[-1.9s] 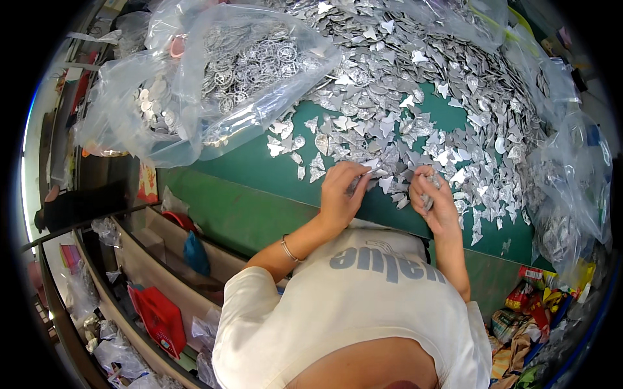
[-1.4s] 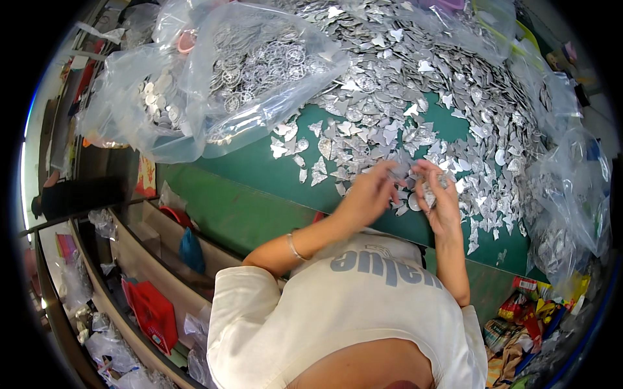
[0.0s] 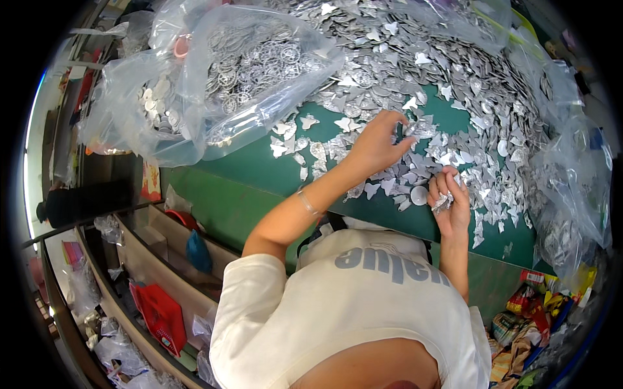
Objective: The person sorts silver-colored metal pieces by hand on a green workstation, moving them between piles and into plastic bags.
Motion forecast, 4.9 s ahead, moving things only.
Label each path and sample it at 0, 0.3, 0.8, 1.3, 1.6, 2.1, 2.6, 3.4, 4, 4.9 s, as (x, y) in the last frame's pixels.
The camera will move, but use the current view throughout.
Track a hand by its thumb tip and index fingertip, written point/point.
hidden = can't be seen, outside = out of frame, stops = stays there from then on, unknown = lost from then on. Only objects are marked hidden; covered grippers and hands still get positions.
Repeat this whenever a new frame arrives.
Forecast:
handful of silver metal pieces: (443, 200) (466, 211) (506, 214) (508, 206) (510, 202) (512, 193) (497, 185) (476, 179) (470, 177) (464, 178)
handful of small metal pieces: hidden hidden (390, 133) (433, 148) (443, 165) (444, 163) (462, 162) (355, 119) (418, 156) (409, 125)
left hand: (402, 137)/(399, 118) (413, 129)/(406, 113) (402, 115)/(407, 118) (449, 155)/(451, 155) (455, 155)/(460, 159) (463, 174)/(463, 168) (472, 171)/(466, 165) (360, 96)/(374, 89) (424, 133)/(435, 135) (412, 126)/(412, 96)
right hand: (450, 175)/(444, 171) (476, 184)/(470, 183) (500, 200)/(500, 194) (469, 213)/(478, 197) (490, 190)/(498, 188) (503, 180)/(504, 181) (486, 175)/(485, 171) (491, 164)/(478, 157) (487, 164)/(469, 151) (472, 166)/(462, 157)

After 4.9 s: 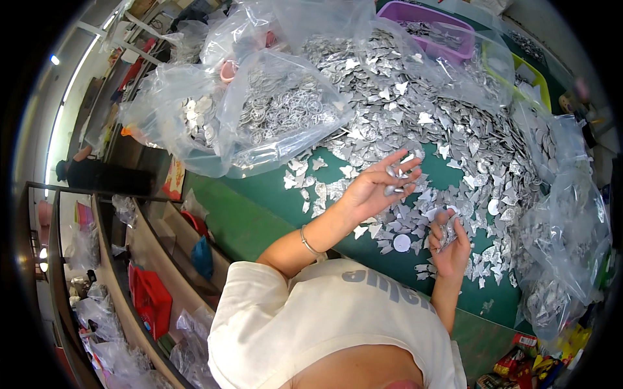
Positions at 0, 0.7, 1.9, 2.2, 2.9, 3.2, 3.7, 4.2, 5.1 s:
left hand: (397, 180)/(405, 153) (465, 30)/(471, 39) (412, 222)/(428, 205) (436, 229)/(452, 210) (431, 236)/(434, 235) (374, 96)/(381, 97) outside (406, 147)/(412, 128) (368, 245)/(378, 235)
right hand: (456, 221)/(448, 212) (467, 222)/(453, 211) (573, 307)/(579, 302) (491, 265)/(498, 260) (438, 238)/(441, 231) (445, 237)/(446, 230) (441, 239)/(444, 231) (449, 237)/(462, 223) (397, 253)/(406, 241)

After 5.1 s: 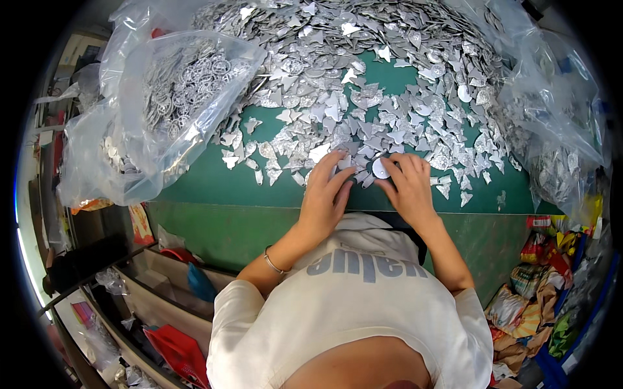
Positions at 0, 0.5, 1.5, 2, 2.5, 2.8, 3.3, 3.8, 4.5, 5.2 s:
round silver disc: (382, 168) (358, 192) (334, 188) (297, 160) (139, 153) (143, 161) (149, 172) (149, 172) (149, 172) hidden
left hand: (347, 185)/(353, 169) (358, 183)/(368, 178) (334, 182)/(344, 175) (279, 170)/(285, 151) (124, 173)/(133, 164) (131, 147)/(126, 144) (223, 175)/(231, 176) (55, 148)/(57, 153) (228, 183)/(225, 162) (299, 160)/(291, 139)
right hand: (383, 181)/(387, 163) (388, 164)/(386, 157) (411, 133)/(414, 130) (364, 162)/(359, 156) (366, 162)/(362, 156) (353, 161)/(348, 153) (256, 161)/(246, 151) (336, 147)/(331, 144) (353, 172)/(350, 145) (340, 149)/(329, 133)

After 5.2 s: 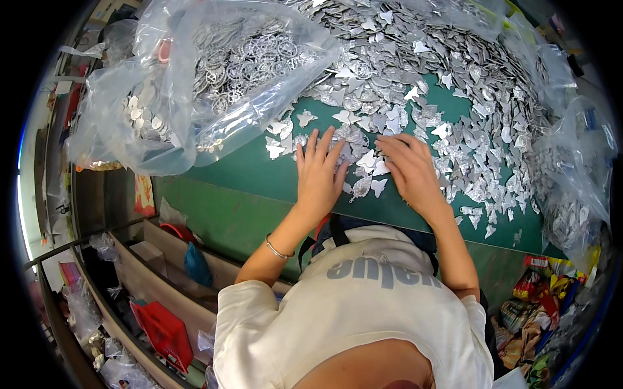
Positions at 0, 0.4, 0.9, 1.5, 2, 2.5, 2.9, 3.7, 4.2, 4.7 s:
few leaf-shaped metal pieces: hidden hidden hidden hidden hidden hidden (503, 174) (489, 172) (518, 201) (514, 174)
left hand: (345, 165)/(342, 142) (346, 171)/(349, 153) (361, 192)/(363, 159) (362, 186)/(366, 158) (444, 166)/(462, 147) (406, 175)/(425, 156) (453, 183)/(469, 159) (430, 158)/(446, 144) (447, 142)/(455, 137) (466, 147)/(476, 140)
right hand: (391, 163)/(385, 146) (430, 150)/(426, 137) (486, 179)/(483, 161) (553, 182)/(556, 171) (433, 190)/(465, 166) (477, 189)/(484, 180) (507, 172)/(507, 171) (493, 177)/(494, 169) (513, 191)/(510, 190) (510, 168)/(513, 161)

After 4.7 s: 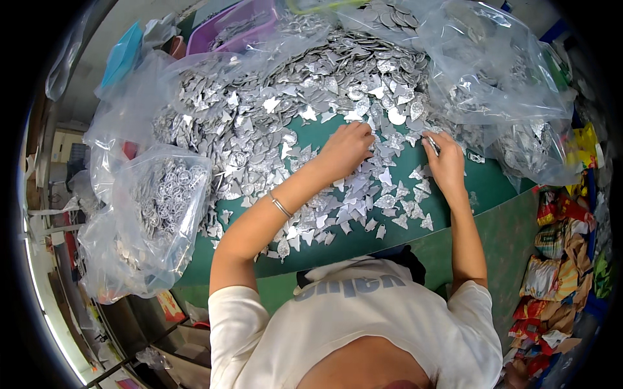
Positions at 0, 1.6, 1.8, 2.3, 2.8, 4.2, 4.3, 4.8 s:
stack of round silver discs: hidden (359, 146) (361, 146) (358, 161) (356, 163) hidden hidden (371, 115)
few leaf-shaped metal pieces: (433, 145) hidden hidden (413, 177) (421, 128) hidden hidden hidden
left hand: (368, 154)/(373, 142) (360, 158)/(355, 139) (360, 156)/(358, 138) (363, 146)/(367, 147) (355, 151)/(357, 147) (381, 74)/(379, 62) (379, 68)/(378, 61) (370, 86)/(383, 93)
right hand: (424, 143)/(425, 132) (414, 136)/(407, 129) (417, 166)/(411, 156) (401, 165)/(401, 162) (406, 126)/(406, 117) (410, 84)/(410, 78) (410, 80)/(412, 77) (390, 105)/(390, 97)

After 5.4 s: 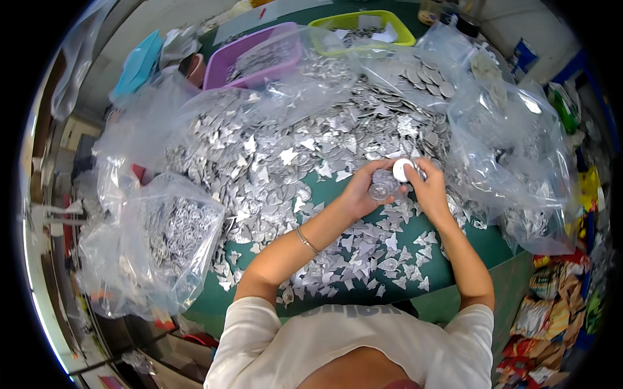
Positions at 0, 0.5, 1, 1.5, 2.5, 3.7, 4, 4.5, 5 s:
clear bag of metal discs: (112, 277) (112, 277) (112, 277) (112, 277) (112, 277) (134, 281) (125, 276) (121, 298) (128, 312)
stack of round silver discs: (383, 185) (372, 215) (369, 234) (347, 243) (193, 311) hidden hidden hidden hidden
few leaf-shaped metal pieces: (421, 172) (427, 217) (428, 256) (581, 194) hidden hidden hidden hidden hidden
left hand: (386, 157)/(405, 161) (367, 184)/(389, 194) (369, 210)/(380, 218) (351, 218)/(354, 227) (175, 307)/(180, 305) (165, 287)/(166, 292) (104, 262)/(109, 266) (128, 266)/(130, 272) (193, 301)/(184, 301)
right hand: (407, 165)/(406, 164) (440, 192)/(411, 189) (428, 237)/(415, 222) (580, 191)/(581, 180) (401, 233)/(396, 228) (338, 259)/(332, 251) (339, 258)/(335, 254) (337, 253)/(335, 251) (326, 274)/(310, 252)

